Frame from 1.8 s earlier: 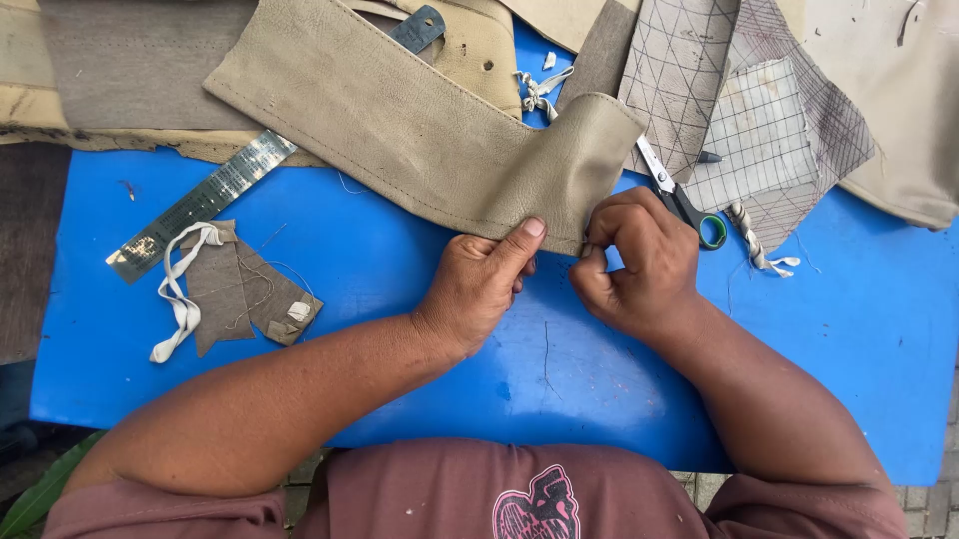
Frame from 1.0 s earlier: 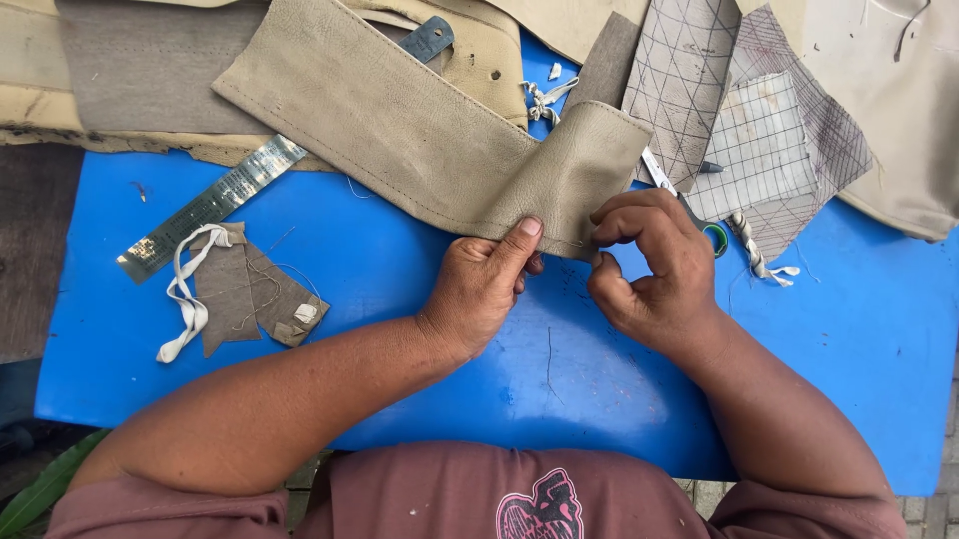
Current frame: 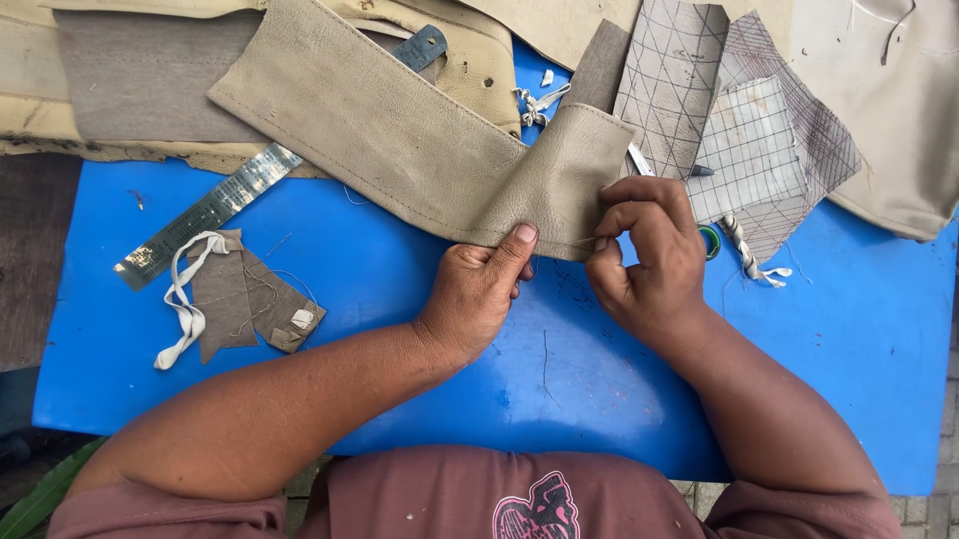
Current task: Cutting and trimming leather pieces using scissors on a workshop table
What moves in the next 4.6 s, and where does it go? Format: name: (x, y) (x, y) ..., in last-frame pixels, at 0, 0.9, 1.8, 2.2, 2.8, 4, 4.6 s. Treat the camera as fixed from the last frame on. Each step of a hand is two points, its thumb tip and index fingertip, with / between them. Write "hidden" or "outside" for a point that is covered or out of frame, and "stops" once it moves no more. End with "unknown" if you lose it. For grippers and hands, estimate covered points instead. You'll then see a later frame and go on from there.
beige stitched leather strip: (433, 147) (433, 148) (443, 152) (471, 147) (486, 114) (461, 139) (465, 135)
left hand: (528, 229)/(530, 277) (528, 232)/(528, 280) (544, 248)/(525, 289) (555, 292)/(556, 300) (466, 163)/(477, 182) (543, 173)/(542, 176) (576, 238)/(569, 239)
right hand: (609, 226)/(605, 238) (580, 238)/(580, 239) (603, 219)/(593, 209) (638, 190)/(625, 181) (620, 209)/(620, 188) (599, 253)/(625, 193) (528, 351)/(525, 338)

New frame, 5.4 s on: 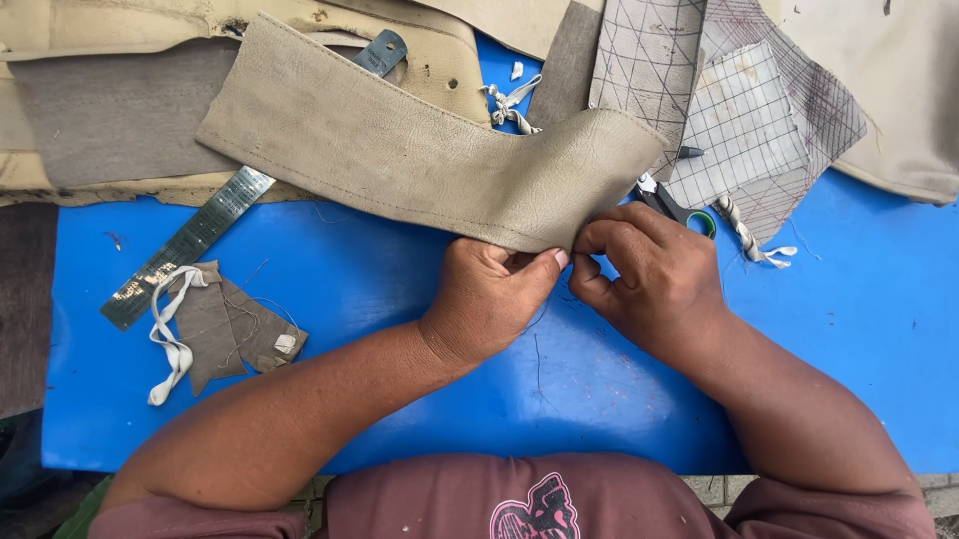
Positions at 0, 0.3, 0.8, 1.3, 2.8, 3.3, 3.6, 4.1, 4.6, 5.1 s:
beige stitched leather strip: (435, 162) (430, 159) (423, 156) (422, 155) (421, 153) stops
left hand: (560, 248)/(563, 257) (556, 235)/(561, 249) (551, 233)/(554, 246) (553, 223)/(558, 246) (545, 225)/(552, 246) (541, 227)/(550, 243) (546, 226)/(553, 240) (541, 207)/(552, 219) (560, 231)/(555, 231) (551, 225)/(553, 235)
right hand: (586, 236)/(587, 251) (599, 231)/(596, 248) (588, 229)/(581, 241) (587, 225)/(576, 235) (584, 222)/(583, 242) (618, 232)/(622, 232) (626, 306)/(625, 262) (631, 214)/(656, 195) (599, 226)/(634, 210) (582, 211)/(578, 211)

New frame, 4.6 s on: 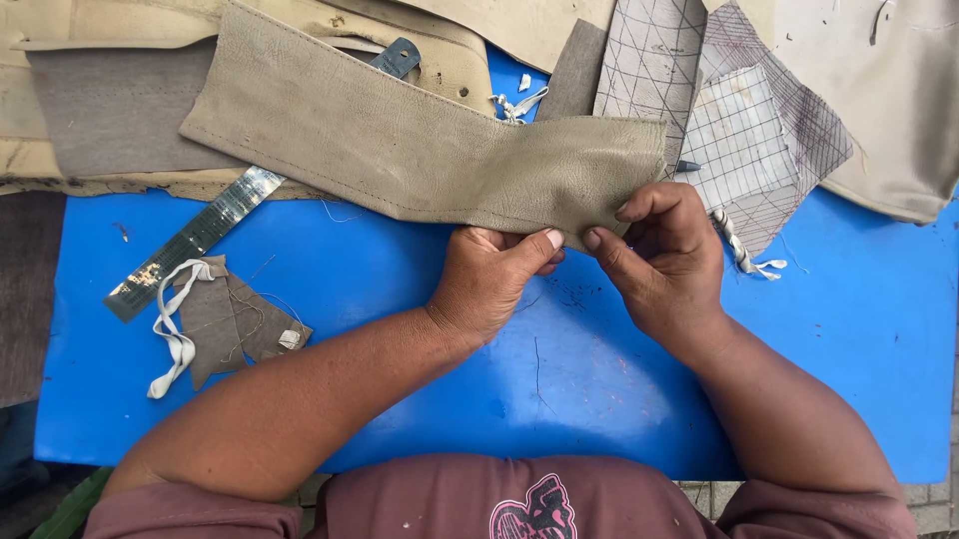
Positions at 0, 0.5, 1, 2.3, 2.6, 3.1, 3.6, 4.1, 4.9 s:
left hand: (563, 236)/(558, 236) (554, 230)/(556, 240) (552, 238)/(556, 246) (548, 227)/(557, 247) (545, 227)/(555, 247) (541, 231)/(545, 262) (547, 232)/(550, 260) (536, 227)/(534, 261) (548, 210)/(559, 217)
right hand: (601, 232)/(636, 218) (586, 217)/(582, 216) (580, 221)/(583, 236) (598, 218)/(584, 217) (616, 225)/(630, 194) (636, 213)/(654, 188) (588, 225)/(571, 233) (672, 204)/(714, 172) (643, 200)/(680, 182)

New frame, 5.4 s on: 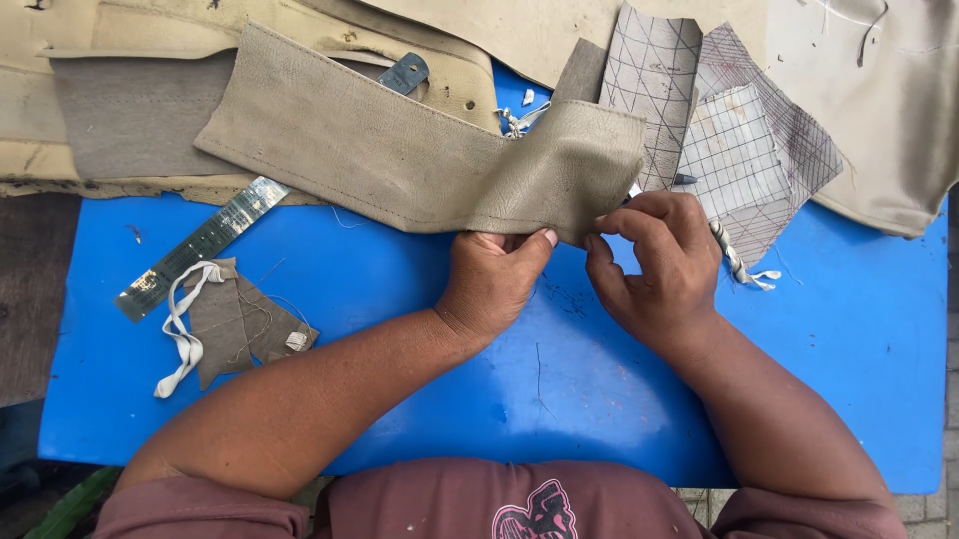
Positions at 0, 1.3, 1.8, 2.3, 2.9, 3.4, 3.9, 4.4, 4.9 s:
left hand: (558, 222)/(562, 209) (534, 220)/(550, 224) (557, 222)/(566, 227) (551, 226)/(560, 232) (552, 227)/(561, 239) (547, 227)/(559, 239) (548, 230)/(559, 244) (546, 229)/(559, 239) (548, 218)/(560, 235)
right hand: (594, 224)/(606, 220) (640, 212)/(655, 208) (610, 233)/(615, 227) (597, 227)/(582, 234) (588, 230)/(568, 243) (647, 221)/(644, 202) (653, 212)/(643, 221) (647, 221)/(660, 236) (531, 404)/(515, 392)

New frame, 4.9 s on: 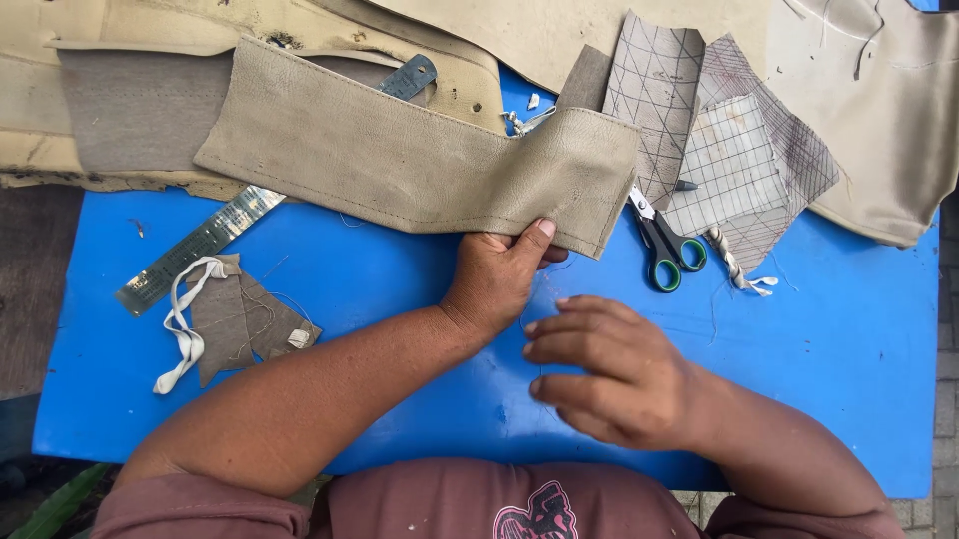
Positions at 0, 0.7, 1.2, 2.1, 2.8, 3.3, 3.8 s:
left hand: (553, 221)/(564, 239) (574, 233)/(575, 210) (576, 243)/(582, 223) (570, 253)/(580, 237) (566, 252)/(576, 244) (563, 248)/(570, 251) (556, 247)/(558, 261)
right hand: (538, 403)/(522, 392) (603, 222)/(607, 228) (594, 235)/(593, 237) (592, 243)/(606, 252) (590, 253)/(609, 250) (590, 242)/(597, 260) (597, 238)/(594, 243)

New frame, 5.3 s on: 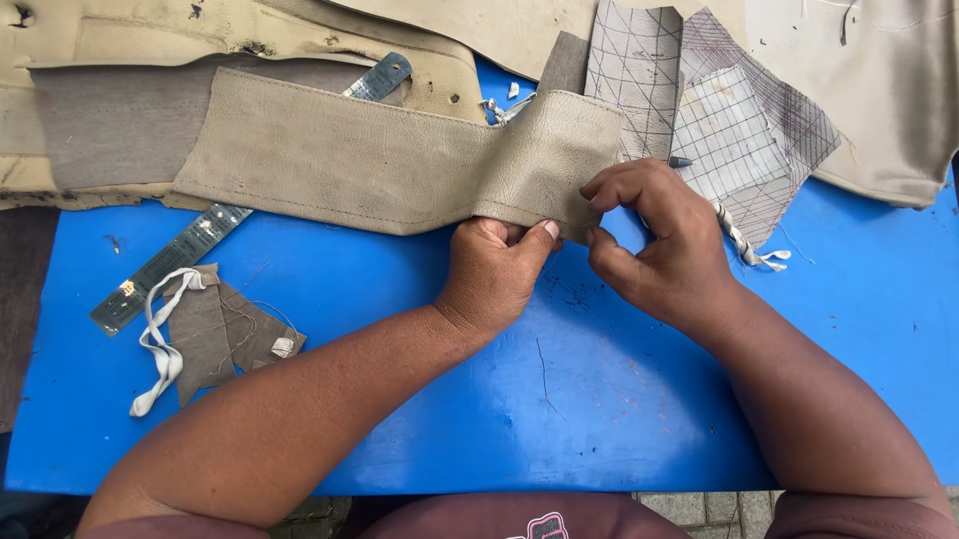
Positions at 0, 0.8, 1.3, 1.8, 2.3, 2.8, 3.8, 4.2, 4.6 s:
left hand: (550, 226)/(555, 243) (545, 238)/(552, 248) (551, 229)/(553, 252) (543, 219)/(554, 232) (536, 207)/(548, 219) (562, 215)/(564, 216) (555, 242)/(563, 238) (550, 245)/(556, 246) (553, 238)/(558, 238)
right hand: (593, 221)/(596, 206) (584, 211)/(576, 236) (695, 174)/(700, 158) (644, 162)/(663, 138) (571, 250)/(562, 251) (586, 209)/(619, 200) (575, 227)/(579, 232) stops

